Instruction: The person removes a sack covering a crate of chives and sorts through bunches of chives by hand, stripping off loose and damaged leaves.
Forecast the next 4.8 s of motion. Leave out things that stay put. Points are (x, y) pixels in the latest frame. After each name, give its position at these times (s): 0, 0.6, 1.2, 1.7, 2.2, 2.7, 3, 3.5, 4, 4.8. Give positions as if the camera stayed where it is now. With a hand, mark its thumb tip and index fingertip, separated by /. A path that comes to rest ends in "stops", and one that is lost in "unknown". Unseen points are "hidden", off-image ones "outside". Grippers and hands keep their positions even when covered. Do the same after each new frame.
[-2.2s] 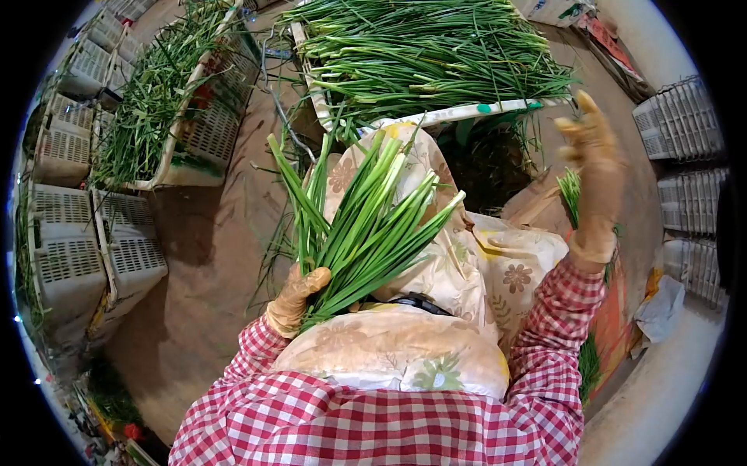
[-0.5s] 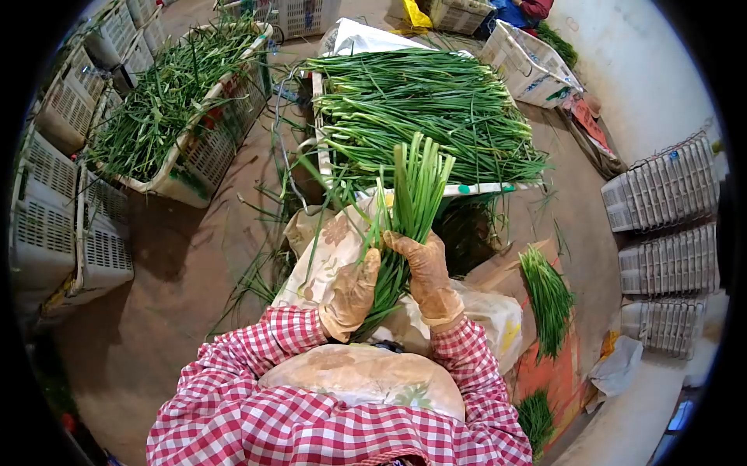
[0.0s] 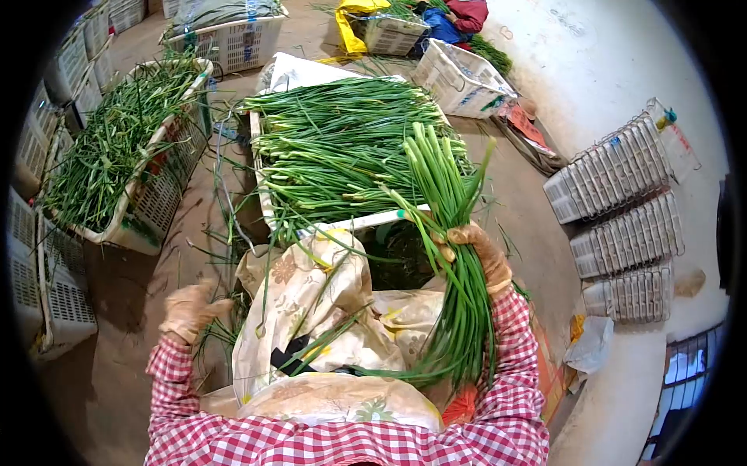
bunch of green chives: (458, 239) (383, 286) (385, 288) (349, 276) (347, 278) (359, 290) (354, 294) (187, 210) (172, 187) (333, 249)
left hand: (221, 299)/(207, 288) (333, 260)/(331, 287) (148, 236)/(159, 254) (327, 232)/(339, 237) (338, 220)/(352, 183) (364, 234)/(369, 215) (347, 239)/(359, 227) (77, 129)/(88, 90) (246, 178)/(246, 165) (380, 348)/(385, 343)
right hand: (457, 231)/(429, 215) (388, 304)/(361, 280) (379, 297)/(369, 288) (339, 308)/(349, 270) (359, 284)/(350, 262) (388, 198)/(383, 207) (356, 231)/(350, 224) (438, 248)/(451, 232) (383, 253)/(385, 238) (363, 267)/(379, 238)

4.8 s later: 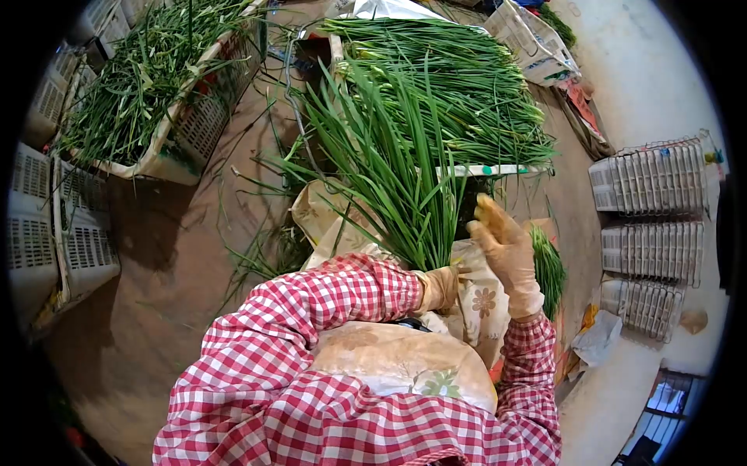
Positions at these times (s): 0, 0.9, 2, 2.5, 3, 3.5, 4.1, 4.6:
bunch of green chives: (403, 192) (408, 181) (401, 168) (411, 177) (414, 185) (417, 186) (639, 240) (634, 258)
left hand: (436, 301)/(440, 297) (460, 290)/(470, 285) (459, 283)/(469, 280) (461, 285)/(471, 284) (466, 285)/(475, 274) (448, 289)/(448, 282) (665, 262)/(652, 231) (667, 241)/(655, 240)
right hand: (472, 227)/(486, 198) (466, 214)/(476, 185) (401, 178)/(409, 176) (420, 201)/(421, 200) (433, 224)/(429, 235) (542, 276)/(529, 272) (573, 272)/(635, 197) (605, 256)/(623, 238)

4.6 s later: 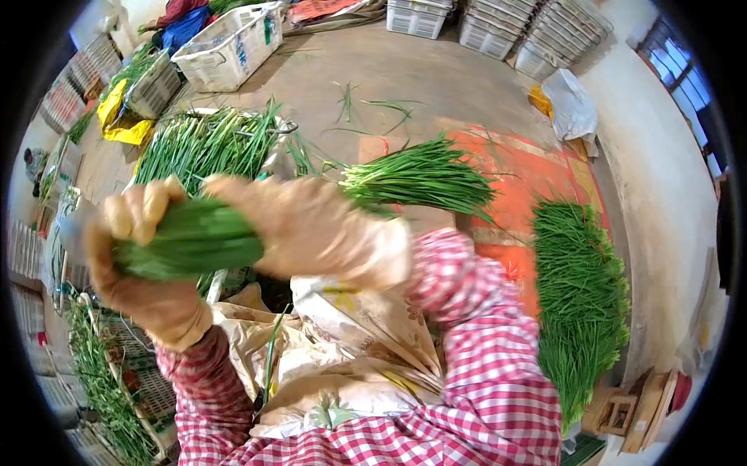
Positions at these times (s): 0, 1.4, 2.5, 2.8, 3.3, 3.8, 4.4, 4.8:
bunch of green chives: (193, 239) (391, 171) (296, 201) stops
bunch of green chives: hidden hidden hidden hidden hidden (163, 304) (167, 296) (180, 290)
left hand: (97, 223)/(114, 251) (382, 172)/(372, 148) (185, 336)/(180, 322) (176, 341)/(178, 332) (180, 317)/(180, 307) (163, 346)/(170, 338) (153, 338)/(158, 332) (173, 334)/(171, 331)
right hand: (247, 234)/(222, 189) (385, 197)/(387, 153) (215, 257)/(177, 225) (214, 256)/(172, 222) (199, 238)/(191, 228) (161, 294)/(129, 262) (190, 315)/(156, 289) (202, 316)/(168, 290)

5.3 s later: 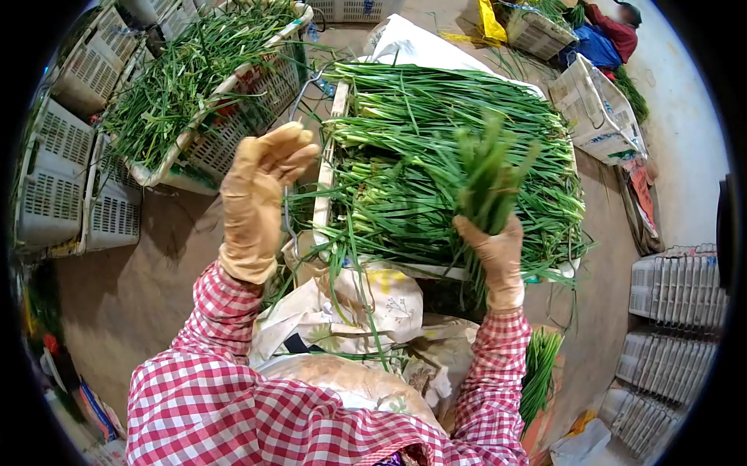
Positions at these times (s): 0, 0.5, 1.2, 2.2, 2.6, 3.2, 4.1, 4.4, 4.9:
bunch of green chives: (488, 204) (463, 194) (426, 268) (374, 349) (335, 372) (358, 392) (350, 403) (317, 359) (310, 354)
left hand: (253, 144)/(301, 133) (423, 178)/(449, 175) (395, 251)/(437, 231) (328, 381)/(386, 364) (300, 406)/(322, 374) (314, 416)/(332, 382) (303, 413)/(317, 377) (267, 359)/(294, 366) (261, 348)/(297, 360)
right hand: (457, 219)/(472, 195) (442, 221)/(462, 190) (373, 292)/(390, 240) (391, 339)/(411, 284) (498, 366)/(481, 334) (429, 352)/(437, 354) (445, 341)/(430, 347) (567, 358)/(551, 351) (442, 397)/(431, 383)

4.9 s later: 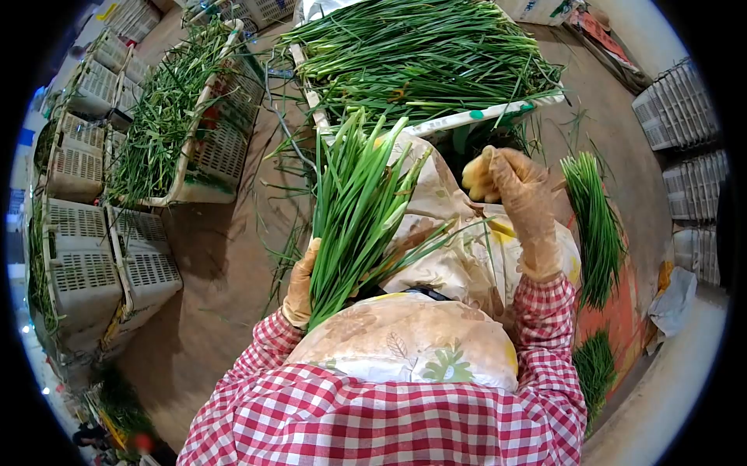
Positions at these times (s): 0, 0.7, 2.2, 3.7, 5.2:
bunch of green chives: (356, 216) (356, 222) (320, 209) hidden hidden
left hand: (310, 238)/(350, 241) (311, 239)/(341, 238) (289, 258)/(328, 239) unknown
right hand: (484, 158)/(471, 165) (526, 126)/(526, 140) (511, 76)/(489, 73) (536, 111)/(538, 103) (439, 186)/(440, 179)

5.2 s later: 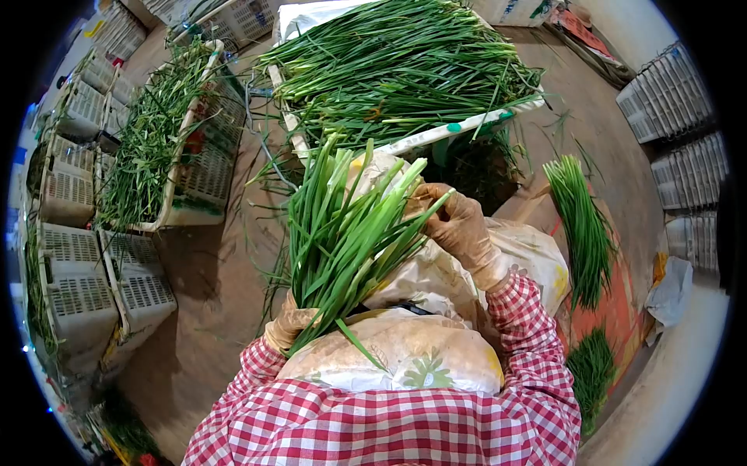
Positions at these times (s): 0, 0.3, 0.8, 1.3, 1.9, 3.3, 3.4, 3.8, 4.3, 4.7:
bunch of green chives: hidden hidden hidden hidden (337, 239) (331, 230) (331, 229) (323, 228) (311, 228) (329, 241)
small handful of chive leaves: hidden hidden hidden hidden hidden (425, 256) (415, 252) (569, 136) (414, 256) (410, 252)
right hand: (414, 208)/(415, 200) (397, 260)/(399, 257) (520, 177)/(532, 165) (443, 203)/(432, 187) (417, 182)/(420, 177) (388, 159)/(375, 181) (397, 142)/(384, 168) (600, 121)/(597, 110) (366, 214)/(361, 212) (378, 208)/(367, 203)

